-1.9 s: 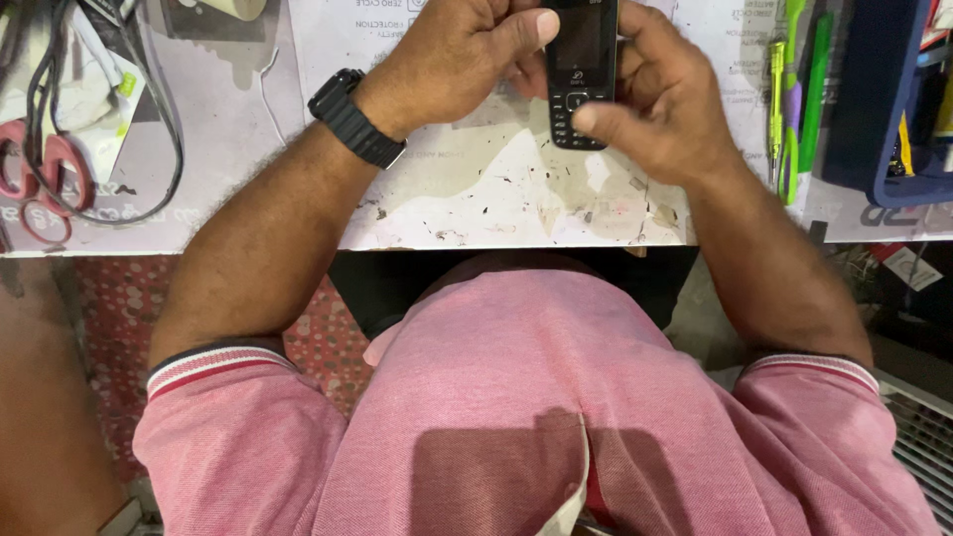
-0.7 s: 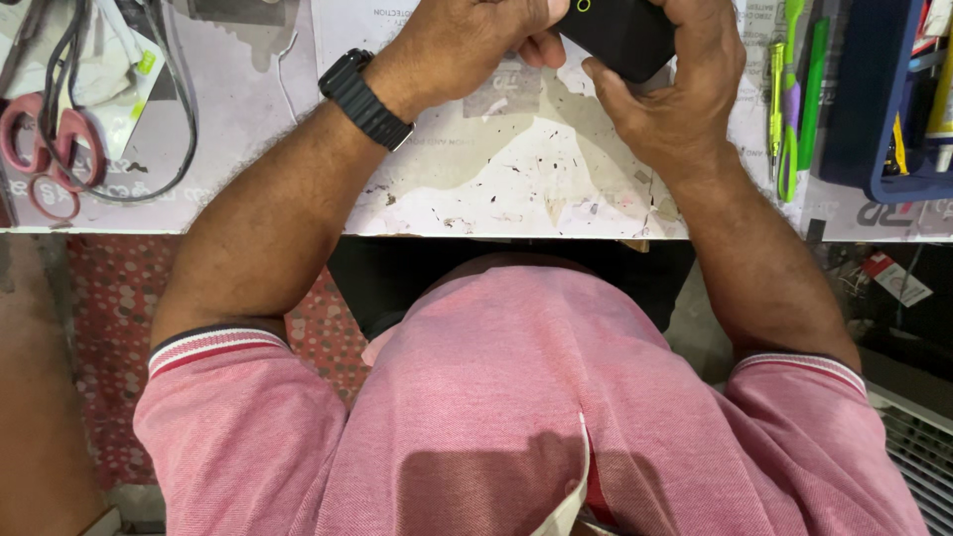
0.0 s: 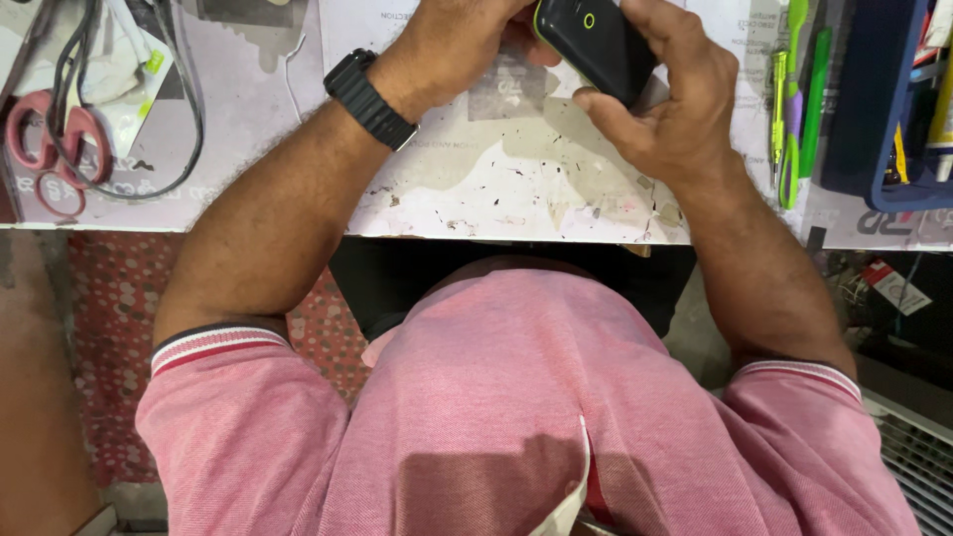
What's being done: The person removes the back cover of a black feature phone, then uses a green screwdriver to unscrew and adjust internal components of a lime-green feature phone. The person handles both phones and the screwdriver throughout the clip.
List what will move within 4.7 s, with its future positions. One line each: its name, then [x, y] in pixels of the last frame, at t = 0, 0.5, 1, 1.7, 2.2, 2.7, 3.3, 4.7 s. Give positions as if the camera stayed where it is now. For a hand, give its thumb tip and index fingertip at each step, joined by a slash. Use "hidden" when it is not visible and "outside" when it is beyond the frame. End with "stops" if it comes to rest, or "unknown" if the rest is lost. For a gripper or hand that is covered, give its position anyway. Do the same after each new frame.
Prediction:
black and lime-green feature phone: [599, 42] [590, 42] [595, 52] [588, 60] stops
left hand: outside/[560, 19] [577, 14]/[563, 47] [569, 46]/[539, 64] [567, 57]/[541, 68] [563, 55]/[537, 69] stops
right hand: [581, 89]/[632, 11] [623, 56]/[583, 17] [637, 77]/[608, 85] [622, 80]/[585, 77] [619, 75]/[581, 73] [619, 75]/[578, 69] [617, 76]/[580, 77] [622, 90]/[582, 81]

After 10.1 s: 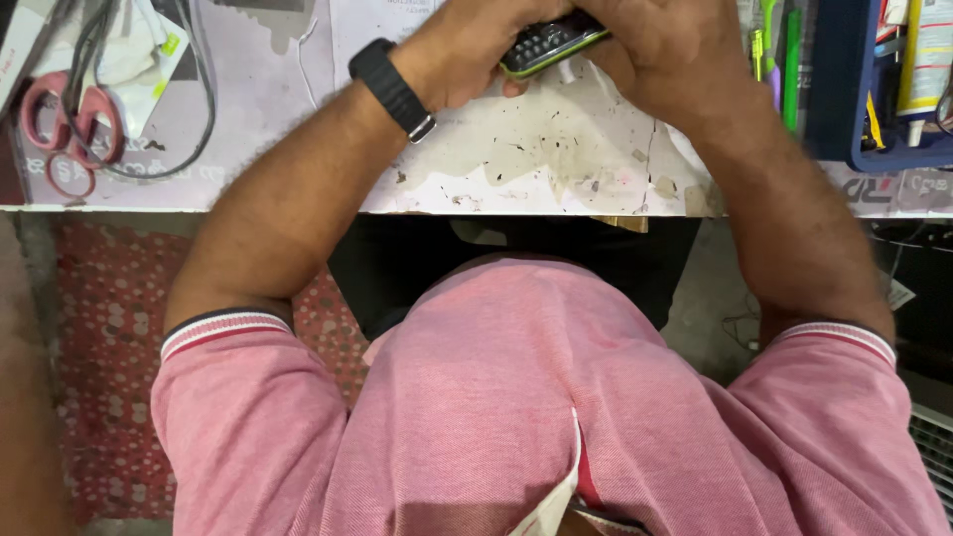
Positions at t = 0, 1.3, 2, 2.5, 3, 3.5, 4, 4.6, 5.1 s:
black and lime-green feature phone: [563, 39] [603, 26] [607, 30] outside outside outside [581, 22] [585, 26] outside
black phone back cover: hidden [594, 26] [603, 35] outside outside [591, 2] [581, 21] [585, 23] hidden
left hand: outside/[552, 29] [577, 4]/outside [570, 9]/outside [570, 3]/[549, 21] [561, 4]/outside [591, 34]/outside outside/[576, 11] outside/[594, 3] outside

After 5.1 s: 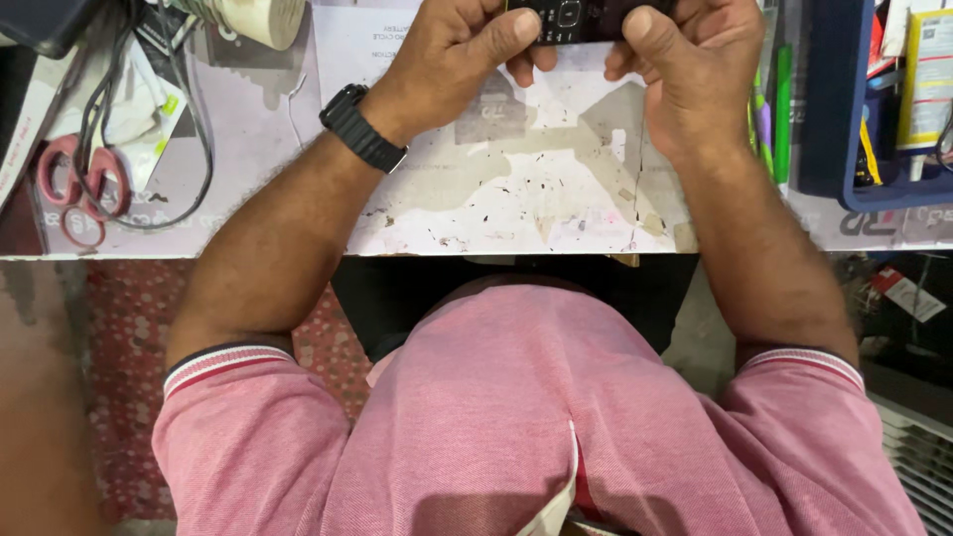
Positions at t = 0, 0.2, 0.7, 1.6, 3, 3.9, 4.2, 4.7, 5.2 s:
black and lime-green feature phone: [588, 18] [585, 23] [577, 24] [578, 37] [580, 68] [579, 68] [577, 68] [563, 78] [561, 79]
black phone back cover: hidden hidden hidden hidden [572, 70] [571, 70] [570, 69] [556, 79] [553, 82]
left hand: [528, 23]/[542, 38] [526, 18]/[540, 32] outside/[525, 20] outside/[524, 27] [547, 55]/[542, 37] [546, 53]/[543, 45] [541, 66]/[539, 44] [536, 79]/[540, 46] [539, 78]/[545, 50]
right hand: [641, 20]/[651, 14] [635, 22]/outside outside/[637, 22] [670, 19]/[635, 25] [579, 93]/[555, 4] [574, 96]/[553, 7] [578, 98]/[561, 16] [580, 92]/[543, 32] [582, 92]/[540, 31]

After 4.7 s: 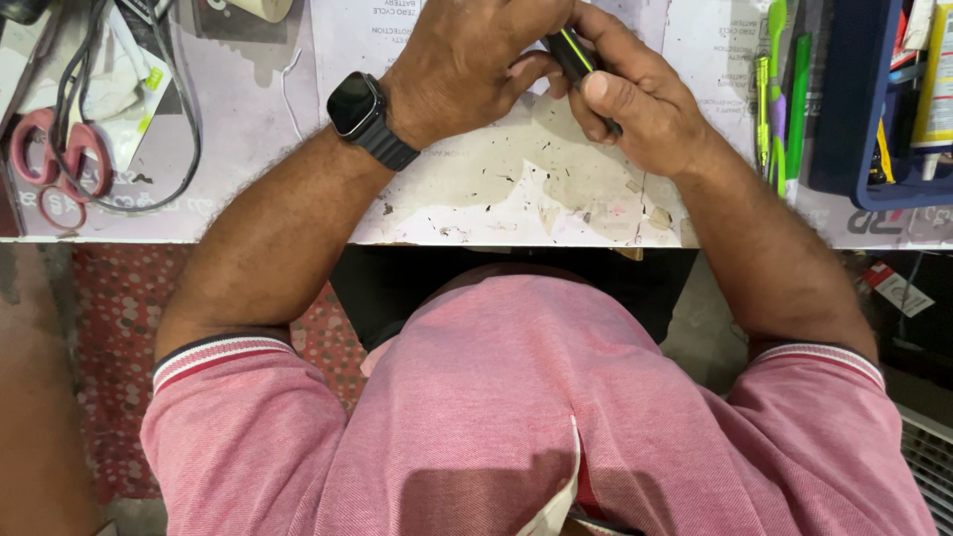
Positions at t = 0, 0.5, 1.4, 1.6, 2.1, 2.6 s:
black and lime-green feature phone: [578, 64] [575, 65] [586, 51] [583, 52] [587, 55] [595, 52]
left hand: [548, 64]/[554, 30] [550, 63]/[559, 34] [569, 57]/[554, 28] [575, 62]/[556, 29] [576, 59]/[552, 40] [576, 50]/[543, 39]
right hand: [597, 81]/[557, 14] [598, 80]/[554, 12] [616, 64]/outside [610, 66]/outside [610, 66]/outside [625, 46]/outside

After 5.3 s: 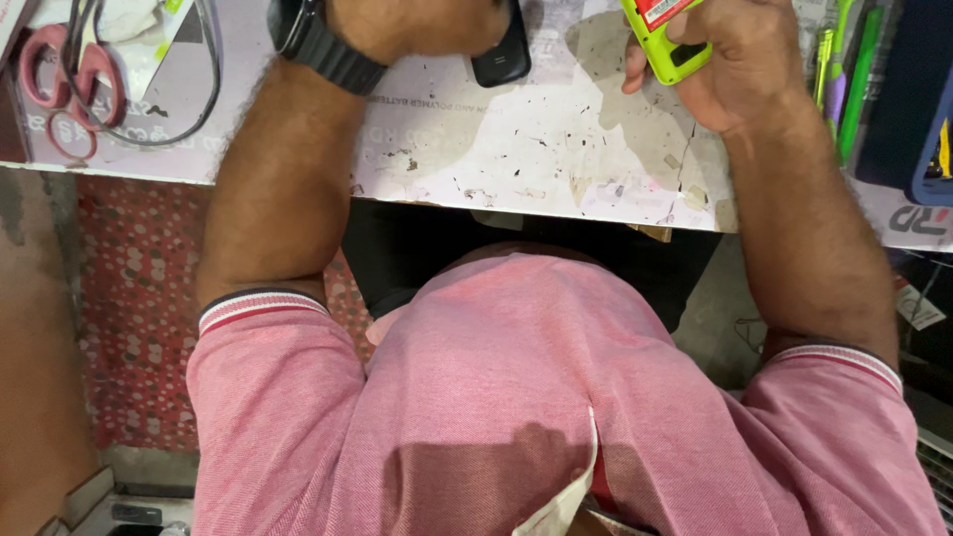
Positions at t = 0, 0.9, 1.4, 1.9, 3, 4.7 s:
black and lime-green feature phone: [663, 22] [596, 18] outside outside outside hidden
black phone back cover: [499, 33] outside stops
red phone battery: [661, 7] [596, 16] outside outside outside [540, 26]
right hand: [686, 31]/[655, 14] outside outside outside [631, 9]/outside outside

